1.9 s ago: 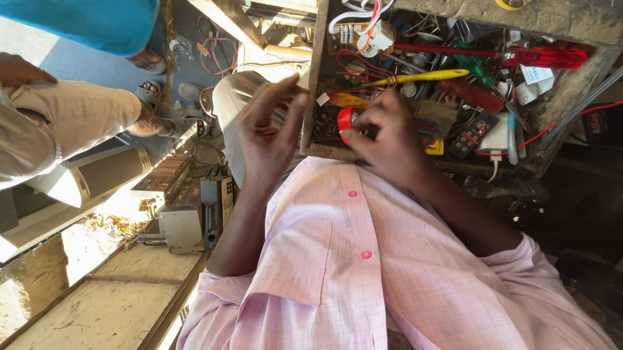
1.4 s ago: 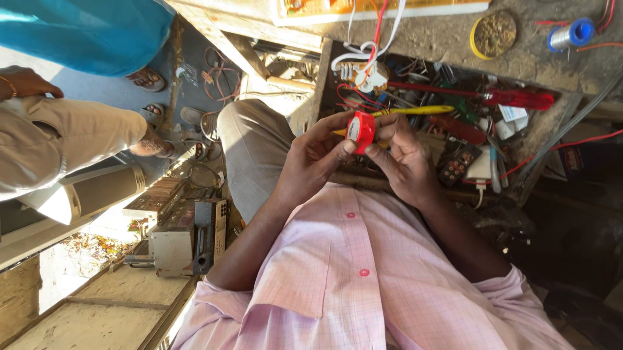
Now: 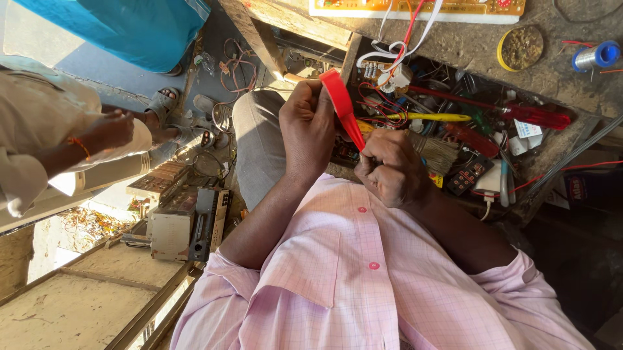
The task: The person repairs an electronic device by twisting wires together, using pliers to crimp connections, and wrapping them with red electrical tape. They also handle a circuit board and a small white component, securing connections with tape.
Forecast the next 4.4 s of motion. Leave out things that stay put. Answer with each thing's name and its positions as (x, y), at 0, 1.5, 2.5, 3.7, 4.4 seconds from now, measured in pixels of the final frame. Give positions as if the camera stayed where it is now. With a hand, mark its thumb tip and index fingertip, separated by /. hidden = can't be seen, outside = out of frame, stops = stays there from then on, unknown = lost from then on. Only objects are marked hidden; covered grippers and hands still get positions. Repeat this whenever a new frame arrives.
roll of red electrical tape: (335, 92) (333, 115) (282, 44) (367, 143) (367, 143)
small piece of red tape: hidden hidden (422, 120) (351, 31) outside
left hand: (329, 85)/(334, 89) (346, 112)/(350, 96) (285, 47)/(282, 34) (345, 41)/(344, 9) outside
right hand: (362, 150)/(378, 171) (361, 124)/(370, 112) (428, 114)/(452, 108) (363, 51)/(361, 16) outside

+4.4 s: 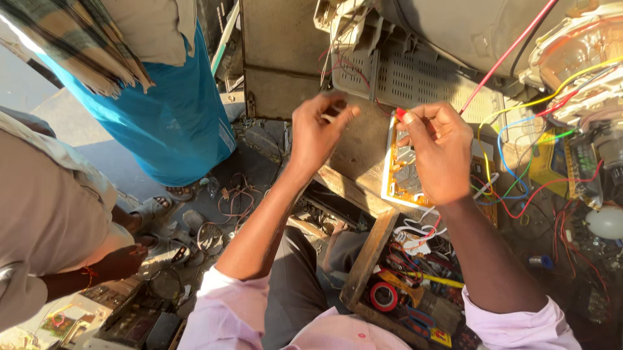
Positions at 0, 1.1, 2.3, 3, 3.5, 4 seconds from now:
small piece of red tape: (400, 115) (354, 32) (354, 39) (339, 58) (336, 61) (353, 38)
thin red and black wires: (346, 68) (339, 26) (340, 57) (337, 61) (333, 65) (333, 55)
left hand: (353, 113)/(345, 97) (344, 18)/(345, 18) (338, 43)/(340, 39) (330, 57)/(327, 58) (327, 53)/(330, 52) (326, 59)/(322, 48)
right hand: (407, 117)/(407, 117) (356, 31)/(360, 33) (361, 42)/(359, 31) (347, 63)/(342, 61) (341, 58)/(338, 58) (359, 37)/(355, 39)

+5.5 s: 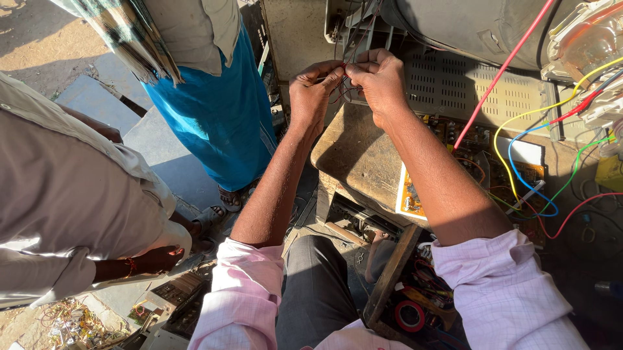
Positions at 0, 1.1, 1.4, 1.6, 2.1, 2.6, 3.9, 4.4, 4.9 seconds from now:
right hand: (349, 69)/(357, 62) (351, 69)/(357, 59) (353, 68)/(364, 58) (356, 68)/(365, 59) (349, 76)/(362, 55) (346, 73)/(358, 63) (349, 66)/(362, 58) (347, 62)/(362, 50) (349, 58)/(365, 42)

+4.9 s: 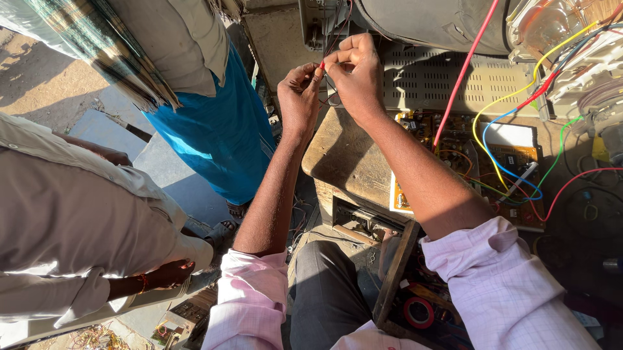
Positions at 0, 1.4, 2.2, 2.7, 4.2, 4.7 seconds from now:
right hand: (331, 62)/(345, 45) (328, 74)/(340, 61) (328, 66)/(331, 55) (330, 67)/(330, 62) (332, 64)/(326, 53) unknown

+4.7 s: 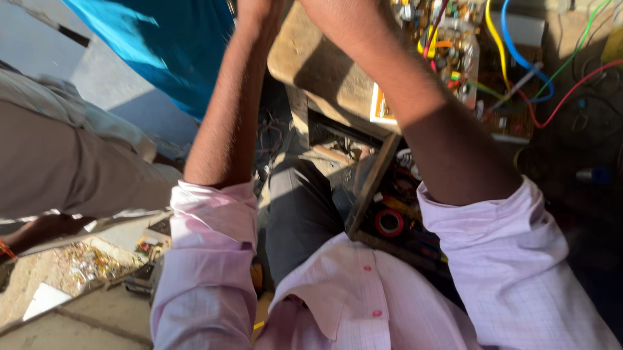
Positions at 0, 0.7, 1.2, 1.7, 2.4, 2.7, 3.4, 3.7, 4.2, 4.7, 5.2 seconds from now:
roll of red electrical tape: (389, 223) (384, 220) (402, 205) (386, 196) (372, 182) (364, 172) (379, 175) (381, 169) (399, 172) (409, 179) (401, 192)

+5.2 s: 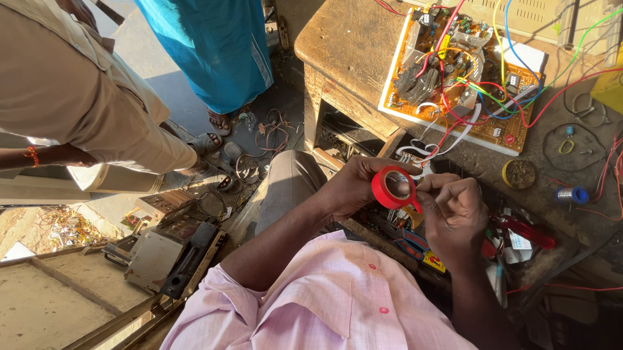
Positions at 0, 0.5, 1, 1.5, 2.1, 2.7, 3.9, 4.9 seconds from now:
roll of red electrical tape: (393, 187) (411, 169) (357, 94) (375, 213) stops
small piece of red tape: hidden hidden (414, 218) (415, 196) (400, 175) (380, 134) outside outside
left hand: (404, 192)/(416, 175) (413, 165)/(419, 163) (356, 92)/(358, 83) (406, 188)/(410, 168) (399, 181)/(408, 156) (380, 143)/(388, 114) outside outside
right hand: (420, 193)/(440, 196) (435, 179)/(446, 197) (423, 207)/(447, 214) (423, 186)/(447, 181) (435, 185)/(422, 146) (394, 137)/(396, 129) outside outside

